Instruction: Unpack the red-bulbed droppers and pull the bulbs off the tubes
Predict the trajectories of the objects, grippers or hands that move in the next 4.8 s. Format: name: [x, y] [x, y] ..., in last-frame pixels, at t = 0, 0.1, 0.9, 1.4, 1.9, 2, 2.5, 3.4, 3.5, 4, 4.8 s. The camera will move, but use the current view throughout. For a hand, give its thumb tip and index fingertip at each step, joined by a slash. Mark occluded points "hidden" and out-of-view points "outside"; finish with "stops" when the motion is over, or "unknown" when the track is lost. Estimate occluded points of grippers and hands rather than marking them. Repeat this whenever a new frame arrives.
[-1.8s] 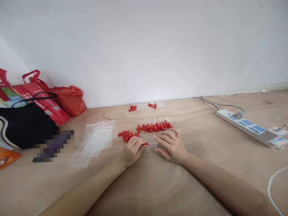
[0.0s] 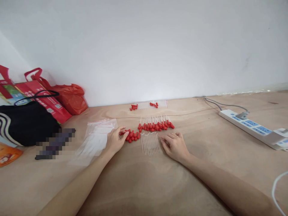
red rubber bulb: [140, 127] [140, 127] [139, 127] [144, 139] [149, 145] [150, 146] [151, 149] [149, 149] [134, 138] [125, 128] hidden
clear dropper tube: [141, 120] [141, 120] [142, 121] [152, 138] [157, 145] [157, 146] [157, 149] [156, 148] [163, 141] [161, 136] hidden
left hand: [127, 132]/[126, 129] [127, 132]/[126, 128] [142, 127]/[138, 130] [142, 140]/[142, 141] [149, 147]/[150, 144] [151, 148]/[153, 142] [149, 149]/[150, 150] [145, 148]/[148, 148] [135, 139]/[138, 141] [124, 130]/[122, 128] [134, 123]/[132, 124]
right hand: [164, 140]/[161, 140] [162, 141]/[160, 140] [162, 144]/[158, 138] [161, 144]/[161, 129] [157, 147]/[156, 144] [157, 147]/[156, 145] [158, 148]/[157, 147] [160, 147]/[159, 147] [165, 142]/[162, 143] [167, 139]/[164, 139] [162, 140]/[161, 140]

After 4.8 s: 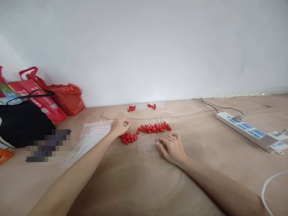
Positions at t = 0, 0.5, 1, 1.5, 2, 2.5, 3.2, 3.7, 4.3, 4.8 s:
red rubber bulb: [138, 131] [138, 130] [133, 129] [145, 149] [146, 153] [146, 154] [118, 130] [119, 133] hidden hidden
clear dropper tube: [140, 124] [140, 122] [137, 122] [151, 148] [152, 153] [152, 153] [163, 135] [157, 144] hidden hidden
left hand: [131, 124]/[129, 125] [141, 126]/[136, 128] [133, 124]/[134, 126] [149, 150]/[149, 147] [146, 152]/[147, 154] [144, 153]/[147, 156] [116, 131]/[114, 128] [119, 130]/[119, 132] [127, 129]/[126, 128] [149, 128]/[146, 128]
right hand: [158, 142]/[158, 142] [163, 141]/[158, 140] [163, 140]/[163, 129] [154, 149]/[152, 147] [156, 152]/[156, 153] [156, 153]/[156, 153] [167, 139]/[162, 136] [159, 141]/[159, 140] [157, 145]/[157, 140] [160, 142]/[160, 139]

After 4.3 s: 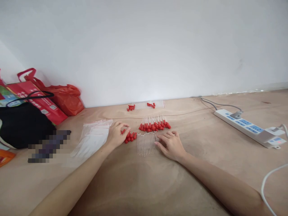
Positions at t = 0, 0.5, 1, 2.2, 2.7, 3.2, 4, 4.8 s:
red rubber bulb: [141, 127] [142, 126] hidden [148, 150] [131, 135] [123, 129] hidden hidden
clear dropper tube: [143, 121] [144, 120] hidden [154, 150] [160, 138] [161, 140] hidden hidden
left hand: [126, 128]/[125, 127] [149, 127]/[145, 127] unknown
right hand: [156, 143]/[157, 138] [160, 140]/[159, 138] [161, 139]/[160, 128] [154, 150]/[153, 150] [165, 139]/[161, 137] [166, 138]/[162, 138] [157, 144]/[158, 141] [158, 142]/[159, 141]

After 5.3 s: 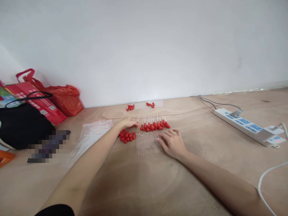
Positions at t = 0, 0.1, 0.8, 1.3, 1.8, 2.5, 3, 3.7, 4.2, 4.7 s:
red rubber bulb: [136, 126] [132, 127] [133, 121] [145, 144] [146, 147] [137, 145] [127, 126] [120, 126] [124, 127] [128, 128]
clear dropper tube: [138, 121] [136, 121] [136, 115] [152, 143] [153, 147] [159, 141] [163, 133] [160, 140] hidden hidden
left hand: [138, 126]/[134, 127] [137, 125]/[133, 126] [133, 124]/[132, 125] [142, 145]/[144, 146] [146, 148]/[148, 147] [137, 145]/[140, 146] [125, 126]/[125, 123] [127, 126]/[123, 129] [135, 126]/[135, 123] [132, 127]/[130, 130]
right hand: [159, 139]/[159, 138] [159, 139]/[159, 138] [160, 138]/[160, 129] [155, 144]/[152, 141] [156, 146]/[154, 146] [162, 141]/[160, 143] [167, 136]/[163, 133] [164, 138]/[161, 137] [159, 140]/[160, 139] [159, 140]/[161, 140]

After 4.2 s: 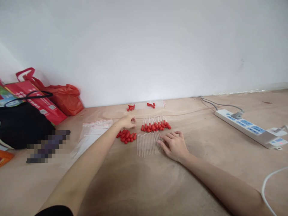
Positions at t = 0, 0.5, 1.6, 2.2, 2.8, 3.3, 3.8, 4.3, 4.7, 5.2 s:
red rubber bulb: [143, 128] [143, 128] [136, 126] [146, 148] [146, 153] [134, 145] [126, 125] [128, 128] hidden hidden
clear dropper tube: [144, 121] [144, 121] [140, 121] [152, 147] [152, 152] [161, 141] [166, 136] [163, 140] hidden hidden
red rubber bulb: hidden hidden [145, 126] [145, 126] [145, 126] [145, 126] [145, 126] [145, 126] [146, 127] [138, 123]
clear dropper tube: hidden hidden hidden hidden hidden hidden [145, 121] [145, 121] [145, 120] [143, 114]
left hand: [136, 126]/[136, 123] [132, 128]/[131, 130] [138, 123]/[135, 127] [144, 150]/[144, 152] [147, 153]/[148, 154] [132, 144]/[135, 143] [125, 126]/[125, 125] [131, 124]/[130, 126] [148, 125]/[142, 129] [137, 126]/[135, 128]
right hand: [160, 141]/[160, 139] [160, 140]/[162, 141] [161, 140]/[162, 140] [156, 148]/[152, 143] [155, 152]/[154, 151] [165, 142]/[163, 142] [170, 136]/[166, 135] [164, 138]/[163, 138] [166, 137]/[163, 138] [165, 137]/[165, 129]

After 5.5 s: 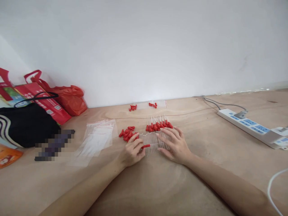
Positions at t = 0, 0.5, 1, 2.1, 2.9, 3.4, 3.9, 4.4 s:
red rubber bulb: [146, 146] [150, 149] [151, 152] [120, 133] stops
clear dropper tube: [154, 145] [156, 149] [157, 152] [168, 137] hidden hidden hidden hidden
red rubber bulb: hidden [147, 128] [147, 128] [147, 128] [148, 127] [146, 123] [149, 146] [149, 147]
clear dropper tube: hidden hidden hidden [148, 121] [149, 121] [149, 116] [157, 146] [156, 147]
left hand: [143, 147]/[146, 147] [151, 150]/[151, 147] [151, 152]/[151, 153] [119, 131]/[117, 128] [152, 127]/[148, 127] [146, 123]/[145, 126] [144, 148]/[146, 146] [150, 152]/[151, 144]
right hand: [161, 147]/[158, 136] [158, 149]/[156, 147] [160, 151]/[158, 151] [173, 137]/[169, 135] [168, 136]/[169, 141] [170, 134]/[169, 136] [160, 150]/[157, 141] [158, 148]/[157, 146]

